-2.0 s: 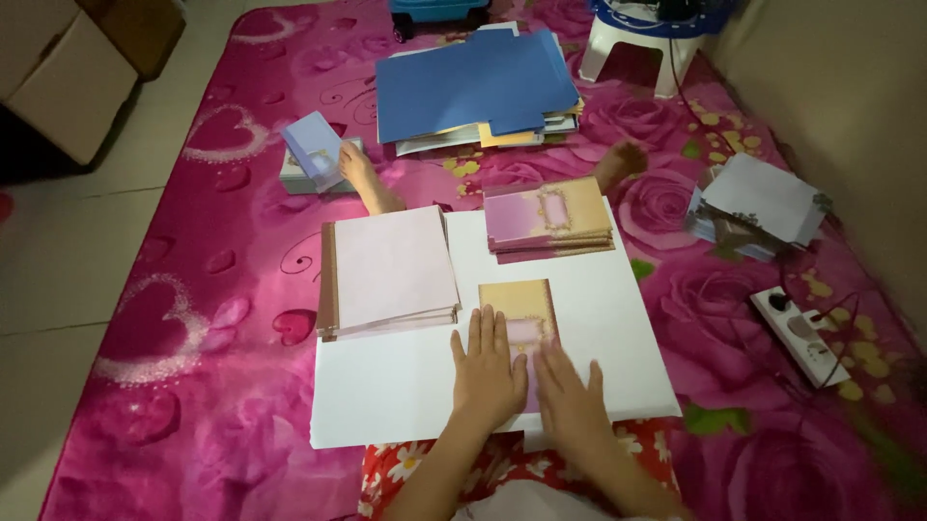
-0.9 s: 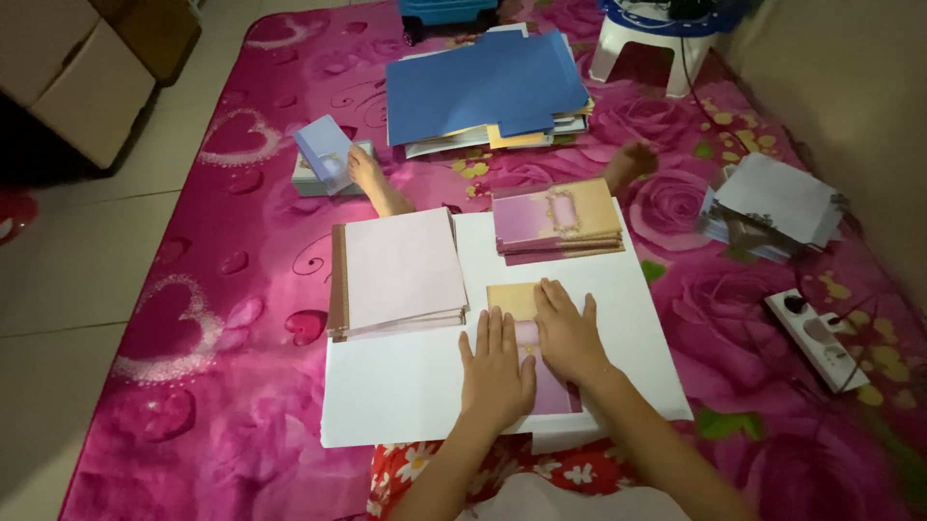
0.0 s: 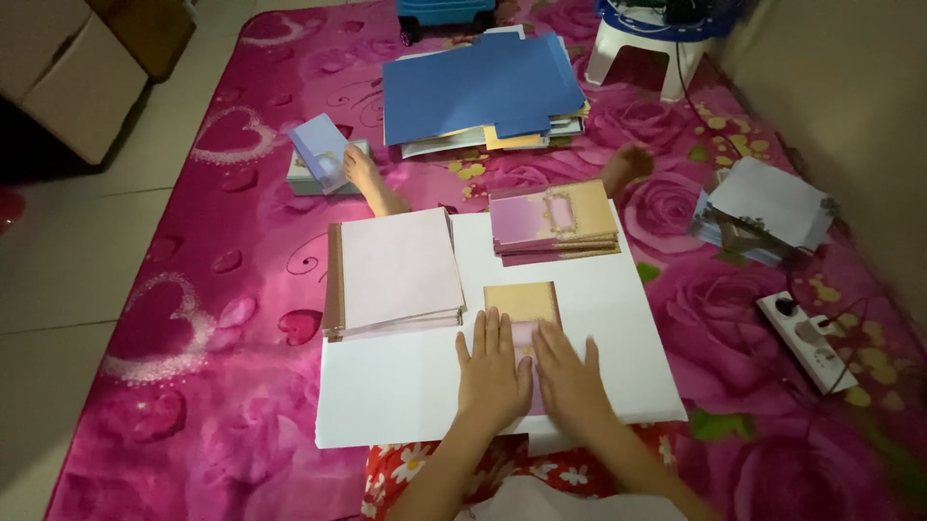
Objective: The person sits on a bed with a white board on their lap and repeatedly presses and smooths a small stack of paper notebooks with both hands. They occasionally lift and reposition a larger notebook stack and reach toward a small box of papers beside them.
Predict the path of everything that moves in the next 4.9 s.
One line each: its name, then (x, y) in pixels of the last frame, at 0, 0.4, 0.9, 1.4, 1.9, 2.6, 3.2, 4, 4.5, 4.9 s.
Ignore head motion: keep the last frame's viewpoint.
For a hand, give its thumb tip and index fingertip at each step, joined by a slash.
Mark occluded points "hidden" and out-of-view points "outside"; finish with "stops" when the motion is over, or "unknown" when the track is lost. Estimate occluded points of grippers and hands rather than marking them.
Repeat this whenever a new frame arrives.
right hand: (539, 370)/(536, 332) (533, 334)/(530, 302) (538, 382)/(534, 344) (547, 386)/(543, 346) (534, 328)/(532, 299) (530, 335)/(529, 303) (533, 336)/(531, 304) (544, 342)/(540, 308) (536, 328)/(530, 299) (539, 393)/(535, 353)

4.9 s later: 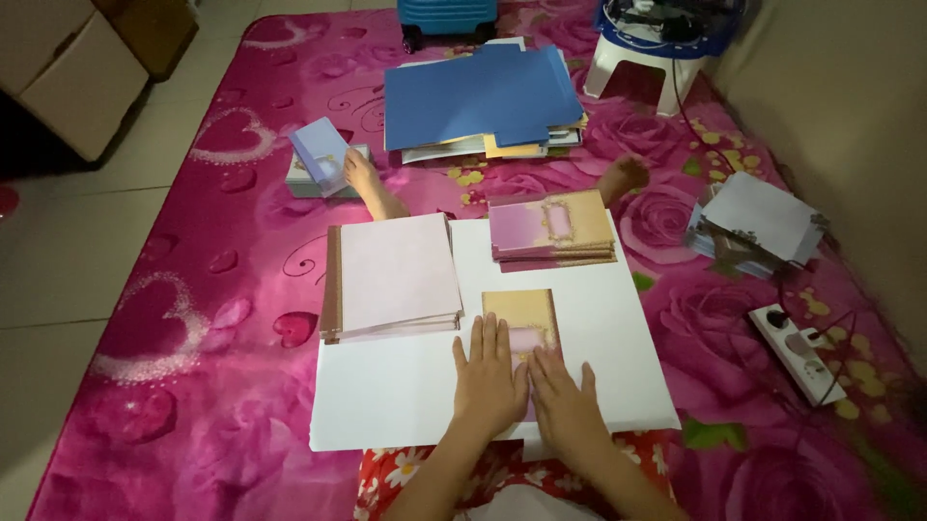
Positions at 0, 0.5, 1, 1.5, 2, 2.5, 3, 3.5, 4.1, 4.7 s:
left hand: (523, 366)/(497, 324) (521, 365)/(497, 323) (520, 366)/(506, 325) (525, 363)/(505, 322) (529, 358)/(512, 319) (531, 327)/(506, 291) (527, 354)/(505, 319) (529, 383)/(509, 341) (530, 392)/(510, 348) (537, 393)/(519, 351)
right hand: (535, 399)/(531, 359) (528, 358)/(528, 322) (529, 336)/(528, 301) (536, 367)/(539, 329) (537, 362)/(541, 325) (542, 364)/(540, 328) stops

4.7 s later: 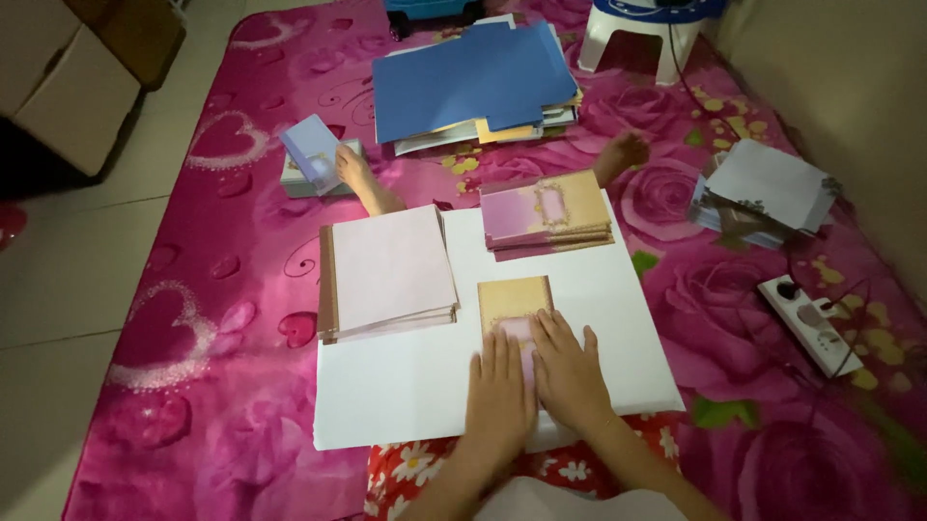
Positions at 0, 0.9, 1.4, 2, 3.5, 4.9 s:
left hand: (532, 384)/(513, 342) (524, 387)/(506, 342) (527, 402)/(509, 353) (520, 364)/(499, 322) (531, 385)/(515, 344) (527, 351)/(508, 314)

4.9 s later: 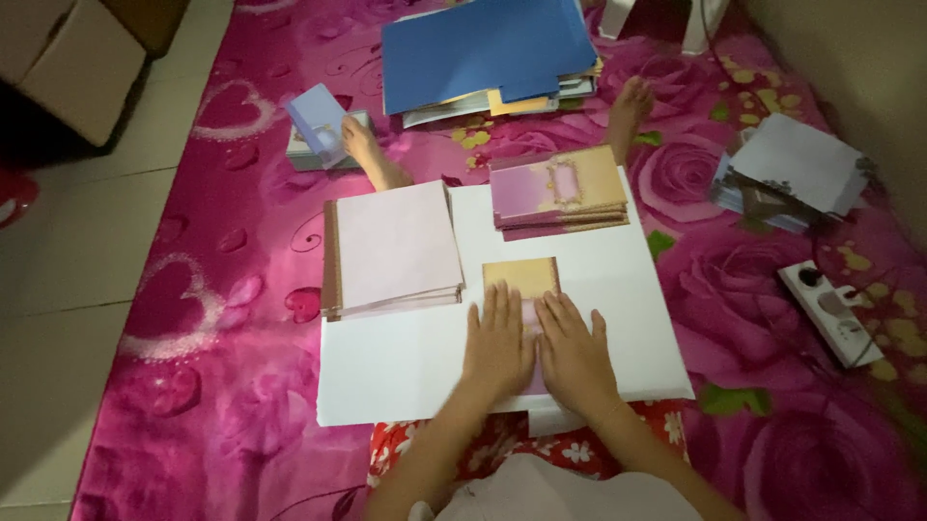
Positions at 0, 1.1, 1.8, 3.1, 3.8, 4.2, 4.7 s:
pink and gold paper card: (524, 324) (523, 341) (540, 331) (557, 152) (548, 157) (548, 173) (548, 173)
pink and gold paper card: (391, 245) (391, 245) (391, 245) (391, 245) (391, 245) (395, 219) (513, 284)
left hand: (533, 332)/(515, 293) (550, 420)/(519, 349) (537, 400)/(512, 339) (532, 181)/(504, 157) (384, 259)/(322, 241) (366, 253)/(323, 238) (542, 333)/(540, 300)
right hand: (542, 334)/(538, 303) (545, 344)/(538, 316) (541, 338)/(550, 303) (590, 181)/(610, 159) (591, 184)/(607, 162) (561, 223)/(563, 205) (552, 262)/(550, 236)

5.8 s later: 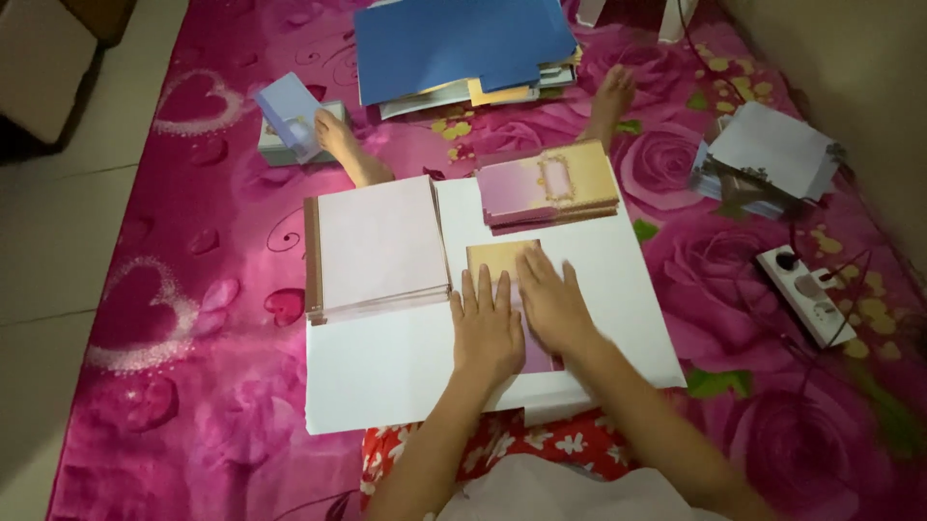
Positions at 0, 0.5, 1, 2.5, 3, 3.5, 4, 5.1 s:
right hand: (525, 287)/(520, 258) (523, 280)/(515, 250) (531, 309)/(524, 276) (525, 288)/(521, 259) (527, 295)/(523, 262) (532, 364)/(525, 320) (525, 328)/(525, 290) (526, 286)/(518, 259)

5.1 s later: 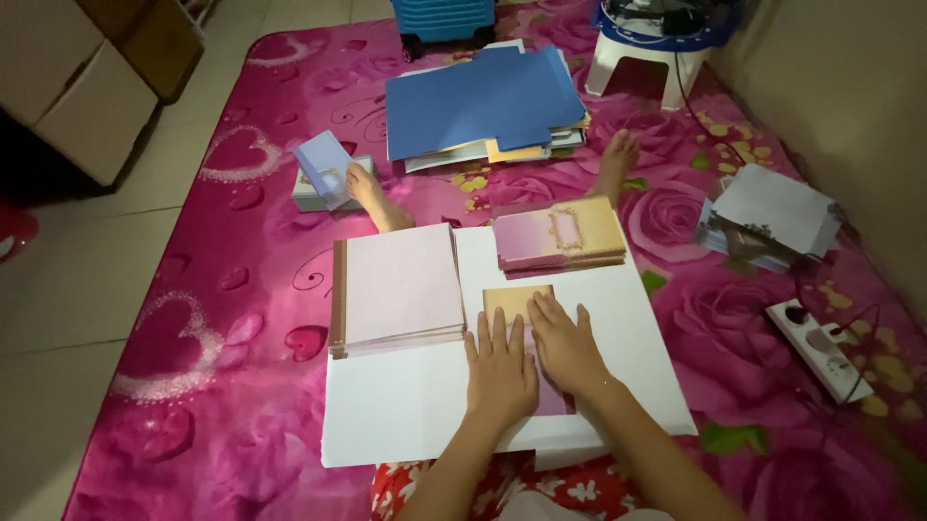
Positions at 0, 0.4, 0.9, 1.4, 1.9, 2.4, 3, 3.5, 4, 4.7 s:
right hand: (537, 328)/(530, 303) (540, 381)/(537, 346) (539, 389)/(537, 351) (545, 382)/(536, 346) (536, 338)/(530, 309) (538, 326)/(534, 298) (533, 326)/(529, 299) (540, 366)/(534, 334) (544, 386)/(537, 349) (541, 349)/(535, 321)

